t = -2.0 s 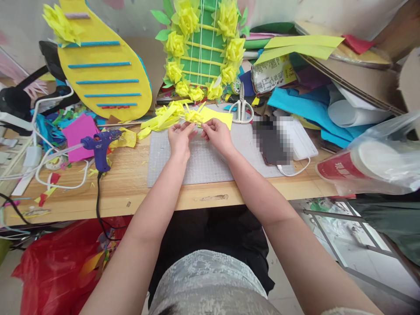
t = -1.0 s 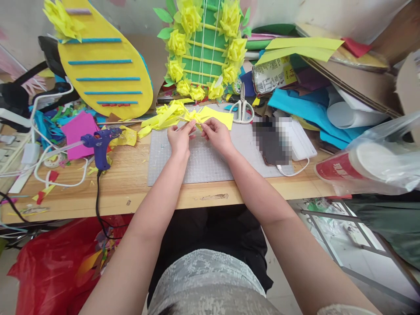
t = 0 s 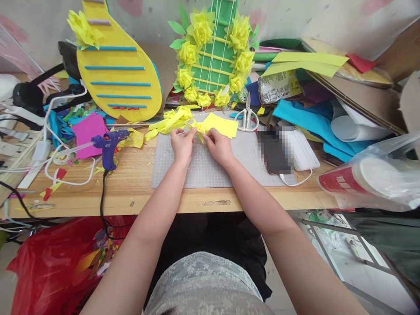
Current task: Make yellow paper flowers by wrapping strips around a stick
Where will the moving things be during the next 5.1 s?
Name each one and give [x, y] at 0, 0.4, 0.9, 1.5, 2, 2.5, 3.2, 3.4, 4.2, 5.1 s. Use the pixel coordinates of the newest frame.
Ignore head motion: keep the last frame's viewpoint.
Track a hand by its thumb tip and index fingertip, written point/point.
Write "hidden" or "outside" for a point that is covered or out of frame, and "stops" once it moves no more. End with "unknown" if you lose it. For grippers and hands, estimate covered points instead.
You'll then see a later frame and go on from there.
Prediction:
yellow paper flower: [199, 128] [197, 129] [195, 132] [198, 129] [200, 127] [200, 127] [186, 119] [195, 128] [206, 133] [206, 131]
thin wooden stick: [198, 131] [197, 135] [195, 137] [198, 129] [200, 131] [199, 128] [199, 141] [225, 125] [223, 117] hidden
left hand: [195, 128]/[182, 131] [191, 130]/[176, 133] [189, 131]/[174, 132] [196, 131]/[179, 134] [197, 128]/[183, 131] [197, 130]/[181, 130] [186, 126]/[173, 129] [189, 130]/[178, 127] [200, 140]/[196, 129] [196, 138]/[197, 130]
right hand: [203, 136]/[206, 141] [199, 140]/[201, 144] [198, 142]/[201, 147] [200, 141]/[202, 145] [200, 138]/[202, 142] [199, 139]/[202, 144] [206, 149]/[211, 149] [223, 130]/[227, 135] [224, 122]/[222, 131] [221, 132]/[214, 124]

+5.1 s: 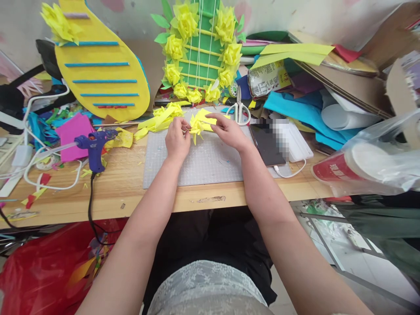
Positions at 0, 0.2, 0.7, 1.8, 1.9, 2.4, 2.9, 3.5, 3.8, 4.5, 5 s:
yellow paper flower: [198, 126] [200, 127] [200, 132] [198, 133] [197, 133] [198, 136] [198, 135] [196, 136] [199, 140] [199, 141] [198, 127]
thin wooden stick: hidden hidden [209, 130] [202, 127] [202, 126] [200, 126] [199, 126] [196, 125] [197, 127] [199, 128] [197, 119]
left hand: [187, 134]/[188, 125] [189, 134]/[191, 127] [189, 138]/[193, 131] [190, 127]/[184, 121] [190, 127]/[184, 121] [193, 129]/[197, 121] [194, 126]/[197, 122] [191, 123]/[193, 120] [199, 130]/[199, 124] [196, 131]/[199, 120] [193, 116]/[191, 121]
right hand: [212, 127]/[205, 119] [210, 126]/[201, 118] [209, 130]/[199, 124] [202, 127]/[201, 126] [201, 128]/[200, 126] [202, 126]/[203, 130] [204, 127]/[200, 125] [201, 126]/[199, 129] [200, 125]/[205, 129] [198, 130]/[202, 133] [202, 120]/[203, 125]

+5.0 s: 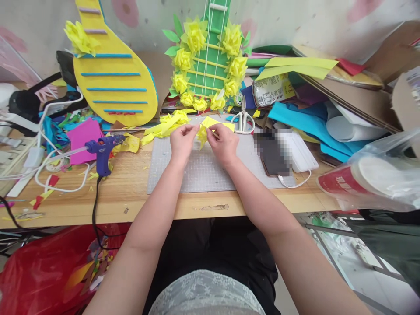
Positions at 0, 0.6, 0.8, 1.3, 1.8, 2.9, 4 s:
yellow paper flower: [203, 135] [204, 126] [198, 121] [209, 127] [205, 125] [204, 139] [200, 125]
thin wooden stick: [203, 127] [198, 129] [192, 125] [196, 124] [200, 124] [203, 130] [194, 133]
left hand: [198, 124]/[196, 129] [201, 125]/[198, 129] [195, 125]/[194, 124] [203, 133]/[202, 130] [201, 134]/[201, 135] [197, 137]/[199, 144] [200, 134]/[195, 135]
right hand: [207, 129]/[208, 133] [200, 135]/[200, 135] [209, 131]/[213, 123] [218, 127]/[215, 127] [204, 134]/[209, 134] [211, 135]/[214, 138] [203, 136]/[205, 140]

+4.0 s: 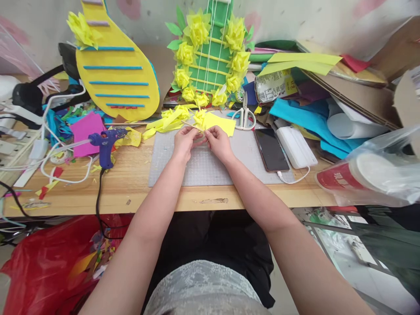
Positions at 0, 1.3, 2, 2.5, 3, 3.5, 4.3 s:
yellow paper flower: [201, 120] [204, 125] [208, 125] [209, 123] [207, 123] [205, 122] [199, 121]
left hand: [201, 128]/[196, 129] [199, 130]/[191, 123] [199, 132]/[189, 125] [201, 130]/[188, 128] [201, 127]/[195, 129] [201, 127]/[194, 129] [197, 123]/[192, 124]
right hand: [204, 131]/[206, 135] [200, 135]/[203, 140] [211, 130]/[218, 121] [206, 129]/[215, 117] [208, 126]/[218, 114] [202, 132]/[200, 130] [199, 134]/[202, 135]

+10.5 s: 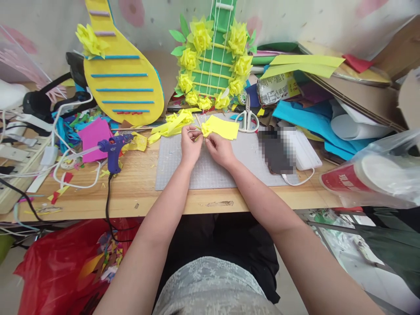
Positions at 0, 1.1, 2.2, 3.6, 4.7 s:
yellow paper flower: [206, 129] [205, 129] [206, 131] [211, 142] [213, 140]
thin wooden stick: [199, 125] [199, 124] [202, 125] [210, 134] [218, 133]
left hand: [203, 136]/[194, 129] [203, 136]/[204, 136] [201, 136]/[204, 138] [205, 135]/[208, 134] [205, 141]/[208, 135]
right hand: [207, 139]/[207, 145] [206, 140]/[205, 144] [205, 142]/[204, 146] [216, 131]/[219, 135] [219, 130]/[218, 132]

